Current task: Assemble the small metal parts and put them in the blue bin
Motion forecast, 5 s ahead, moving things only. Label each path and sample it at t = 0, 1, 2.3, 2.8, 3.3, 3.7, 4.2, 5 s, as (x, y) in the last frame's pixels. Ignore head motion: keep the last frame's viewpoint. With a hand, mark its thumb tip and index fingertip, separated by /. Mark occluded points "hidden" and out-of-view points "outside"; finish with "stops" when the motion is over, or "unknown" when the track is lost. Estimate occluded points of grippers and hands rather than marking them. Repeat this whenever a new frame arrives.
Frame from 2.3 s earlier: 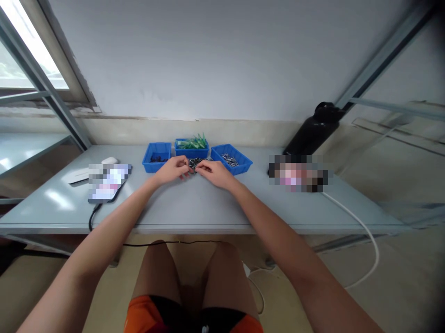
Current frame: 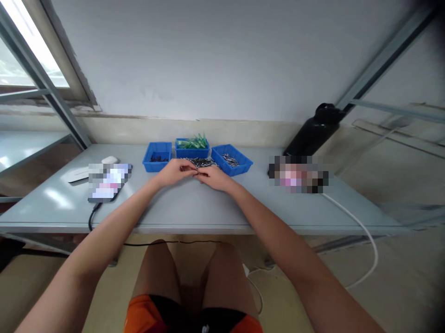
left hand: (195, 172)/(197, 172) (196, 171)/(197, 171) (161, 150)/(159, 149) (188, 169)/(190, 168) (188, 168)/(190, 169) (188, 169)/(193, 166) (187, 170)/(189, 172) (188, 165)/(189, 166)
right hand: (195, 176)/(196, 181) (196, 174)/(197, 179) (206, 173)/(204, 170) (212, 173)/(205, 171) (214, 171)/(208, 169) (204, 173)/(196, 172) (200, 172)/(194, 169) (200, 167)/(196, 170)

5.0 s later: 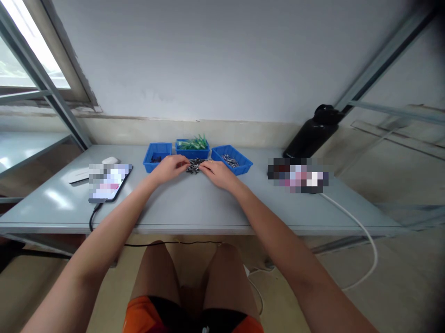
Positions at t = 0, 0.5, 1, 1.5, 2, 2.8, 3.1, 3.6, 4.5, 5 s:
left hand: (188, 165)/(190, 166) (196, 166)/(196, 165) (195, 172)/(193, 173) (192, 168)/(193, 170) (192, 165)/(193, 166) (192, 162)/(193, 163) (195, 166)/(196, 168) (195, 170)/(196, 171) (191, 167)/(194, 166) (189, 165)/(190, 166)

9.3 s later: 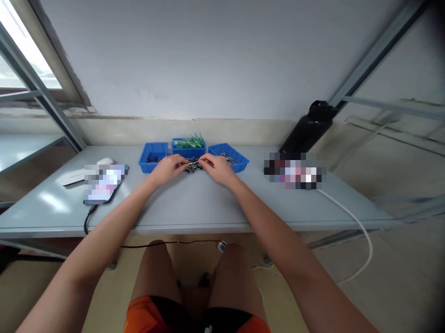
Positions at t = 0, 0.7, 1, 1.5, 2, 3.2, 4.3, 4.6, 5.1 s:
bunch of small silver metal parts: (200, 162) (197, 167) (200, 162) (198, 165) (225, 153) hidden hidden hidden hidden
left hand: (187, 165)/(188, 166) (189, 161)/(189, 162) (188, 167)/(188, 168) (186, 166)/(188, 168) (182, 173)/(181, 174) (187, 174)/(187, 171) (181, 174)/(184, 176) stops
right hand: (199, 161)/(198, 164) (196, 168)/(195, 171) (199, 161)/(199, 164) (196, 167)/(197, 171) (223, 151)/(221, 154) (204, 159)/(200, 161) (202, 164)/(200, 166) (201, 166)/(198, 168) (199, 169)/(197, 172)

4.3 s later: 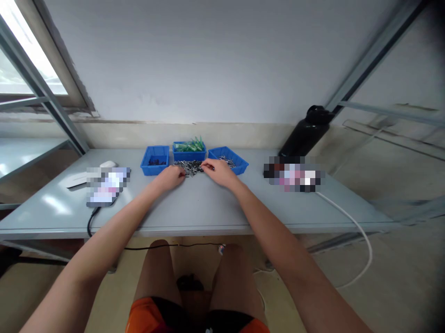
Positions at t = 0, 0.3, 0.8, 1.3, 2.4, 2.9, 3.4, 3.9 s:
left hand: (182, 177)/(184, 179) (182, 176)/(184, 178) (182, 176)/(185, 178) (189, 173)/(193, 174) stops

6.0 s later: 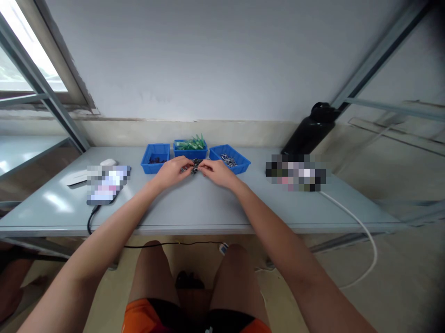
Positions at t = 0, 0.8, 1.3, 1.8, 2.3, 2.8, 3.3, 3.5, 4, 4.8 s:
bunch of small dark metal parts: (186, 168) (186, 168) (186, 167) (189, 170) (189, 171) (187, 171) (189, 173) (188, 168) (158, 155) hidden
left hand: (191, 169)/(193, 167) (191, 168)/(192, 166) (191, 168)/(193, 166) (195, 170)/(196, 169) (196, 171)/(196, 170) (194, 171)/(195, 170) (194, 175)/(195, 177) (191, 170)/(194, 169) (159, 156)/(159, 156) (171, 173)/(171, 175)

